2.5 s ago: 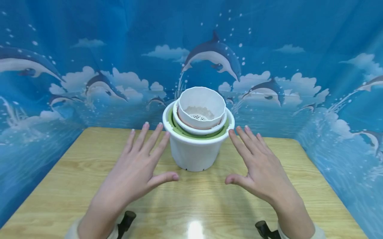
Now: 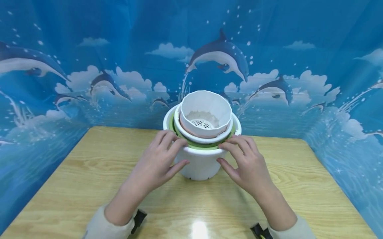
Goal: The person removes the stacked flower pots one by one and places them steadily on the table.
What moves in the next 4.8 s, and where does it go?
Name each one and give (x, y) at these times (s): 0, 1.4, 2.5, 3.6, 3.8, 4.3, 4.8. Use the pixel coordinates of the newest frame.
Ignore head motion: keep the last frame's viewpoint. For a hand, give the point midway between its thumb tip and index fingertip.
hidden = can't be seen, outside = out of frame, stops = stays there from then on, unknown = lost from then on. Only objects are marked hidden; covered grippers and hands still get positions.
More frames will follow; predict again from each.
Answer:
stack of white and green flower pots: (202, 145) (201, 151) (201, 157) (201, 163) stops
small white faceted flower pot: (205, 116) (205, 124) (205, 129) (206, 136) stops
peach faceted flower pot: hidden (201, 146) (201, 153) (201, 163) (201, 163) stops
left hand: (187, 154) (187, 159) (186, 169) (183, 177) stops
right hand: (219, 154) (220, 161) (221, 168) (218, 183) (218, 184) (226, 158) (212, 161)

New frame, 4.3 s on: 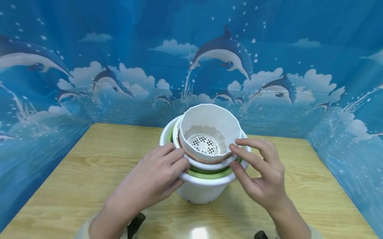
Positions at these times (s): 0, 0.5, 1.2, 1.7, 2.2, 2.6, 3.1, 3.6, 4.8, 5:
small white faceted flower pot: (209, 134) (209, 134) (208, 131) (211, 127) (213, 129) (221, 120) (240, 107) (258, 101) (274, 111) (272, 113)
right hand: (231, 157) (216, 159) (206, 156) (208, 152) (223, 147) (231, 144) (250, 140) (263, 133) (275, 128) (273, 129)

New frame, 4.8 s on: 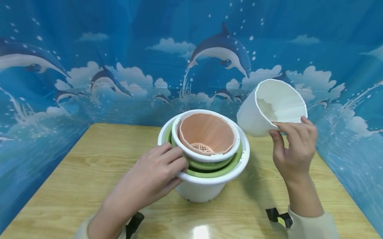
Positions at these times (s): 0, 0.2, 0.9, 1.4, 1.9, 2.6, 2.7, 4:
small white faceted flower pot: (272, 110) (270, 111) (266, 127) (270, 135) (275, 138) stops
right hand: (273, 127) (271, 127) (266, 129) (270, 131) (271, 136) (272, 139) (271, 138) (207, 160)

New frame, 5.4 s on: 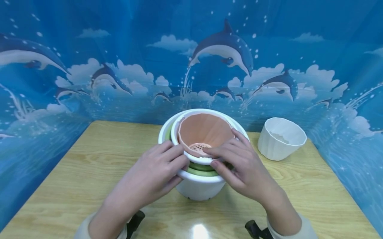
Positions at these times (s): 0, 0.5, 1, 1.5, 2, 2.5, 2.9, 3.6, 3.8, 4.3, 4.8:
peach faceted flower pot: (206, 135) (206, 134) (207, 133) (209, 131) (212, 129) (212, 129) (215, 127) (223, 118) (225, 117) (232, 113) (237, 111)
right hand: (207, 158) (208, 157) (209, 157) (209, 157) (211, 156) (217, 153) (224, 150) (237, 146) (240, 145) (248, 144) (253, 142)

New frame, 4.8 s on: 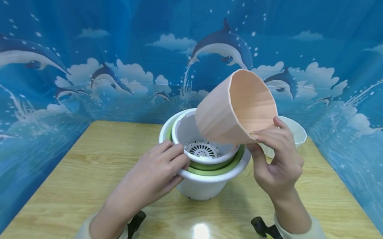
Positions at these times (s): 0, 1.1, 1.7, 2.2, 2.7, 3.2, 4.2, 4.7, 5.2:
peach faceted flower pot: (236, 109) (248, 104) (253, 102) (256, 101) (263, 100) (267, 98) (268, 99) stops
right hand: (252, 140) (263, 136) (269, 134) (270, 132) (274, 128) (275, 125) (273, 121) stops

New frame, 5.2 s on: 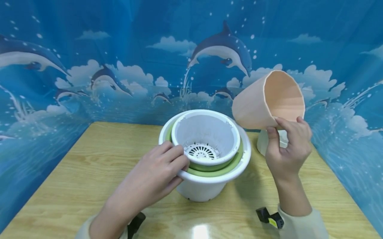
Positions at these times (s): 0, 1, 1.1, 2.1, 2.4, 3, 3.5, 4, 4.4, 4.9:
peach faceted flower pot: (269, 102) (263, 109) (263, 110) (255, 118) (253, 121) (252, 124) (251, 125) (249, 126) stops
right hand: (272, 122) (263, 122) (262, 123) (251, 127) (249, 129) (246, 130) (244, 131) (244, 132) (244, 133) (243, 135)

